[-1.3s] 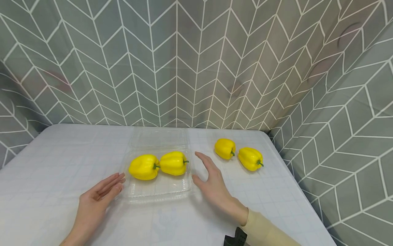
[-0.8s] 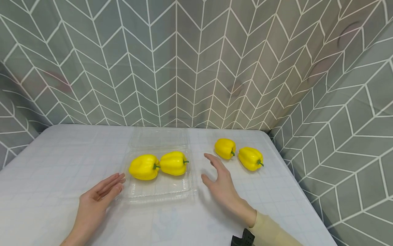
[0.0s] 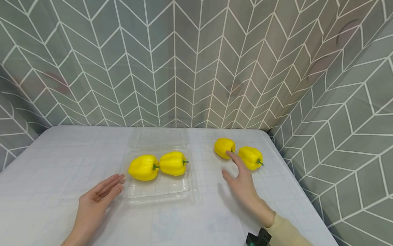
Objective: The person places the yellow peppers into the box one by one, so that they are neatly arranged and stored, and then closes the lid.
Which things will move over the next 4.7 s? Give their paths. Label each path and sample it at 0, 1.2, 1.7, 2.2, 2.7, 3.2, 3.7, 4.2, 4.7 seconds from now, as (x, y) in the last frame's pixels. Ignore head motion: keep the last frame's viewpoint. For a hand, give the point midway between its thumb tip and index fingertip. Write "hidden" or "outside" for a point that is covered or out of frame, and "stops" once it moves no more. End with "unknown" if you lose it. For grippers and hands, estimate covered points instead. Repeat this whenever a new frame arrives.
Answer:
right hand: (224, 162) (248, 153) (253, 151) stops

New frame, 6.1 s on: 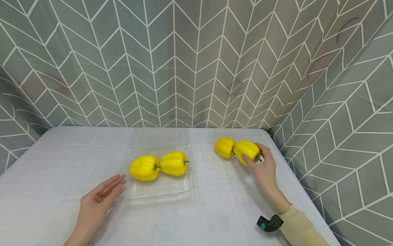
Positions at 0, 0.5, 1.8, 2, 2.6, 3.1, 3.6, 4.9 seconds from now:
yellow bell pepper: (246, 152) (243, 153) (228, 157) (225, 158) (216, 160) (208, 162) (197, 164) (166, 178)
right hand: (250, 150) (245, 151) (230, 156) (227, 157) (217, 158) (208, 160) (196, 163) (165, 177)

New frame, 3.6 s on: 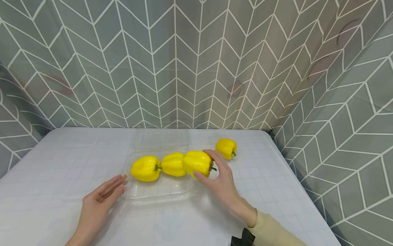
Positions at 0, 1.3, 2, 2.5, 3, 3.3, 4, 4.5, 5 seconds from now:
yellow bell pepper: (198, 165) (167, 178) (152, 181) (146, 181) (144, 182) (143, 184) (145, 184) stops
right hand: (197, 163) (166, 178) (149, 180) (142, 181) (139, 182) (138, 184) (141, 182) stops

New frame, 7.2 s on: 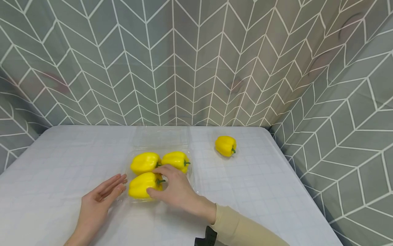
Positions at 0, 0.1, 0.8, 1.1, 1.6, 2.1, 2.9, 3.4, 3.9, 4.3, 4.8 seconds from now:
right hand: (146, 183) (147, 183) (160, 181) (167, 178) (176, 174) (185, 169) (189, 163) (194, 158) (198, 154) (203, 150) (211, 144)

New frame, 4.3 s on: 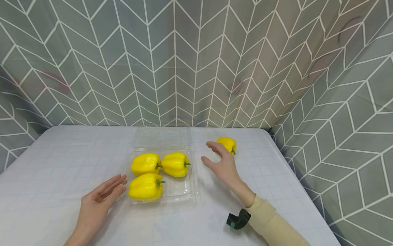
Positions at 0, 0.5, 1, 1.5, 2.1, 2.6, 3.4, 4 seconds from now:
right hand: (203, 151) (211, 146) (218, 142) (224, 140) (227, 142) stops

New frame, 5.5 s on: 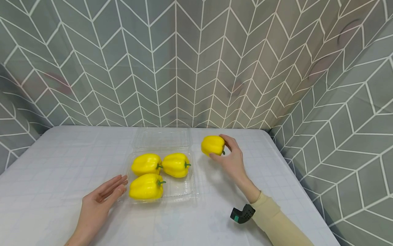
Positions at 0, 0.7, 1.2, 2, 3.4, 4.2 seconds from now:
yellow bell pepper: (213, 146) (202, 152) (194, 159) (188, 165) (176, 182) (176, 185)
right hand: (214, 145) (203, 151) (194, 159) (188, 165) (176, 183) (177, 185)

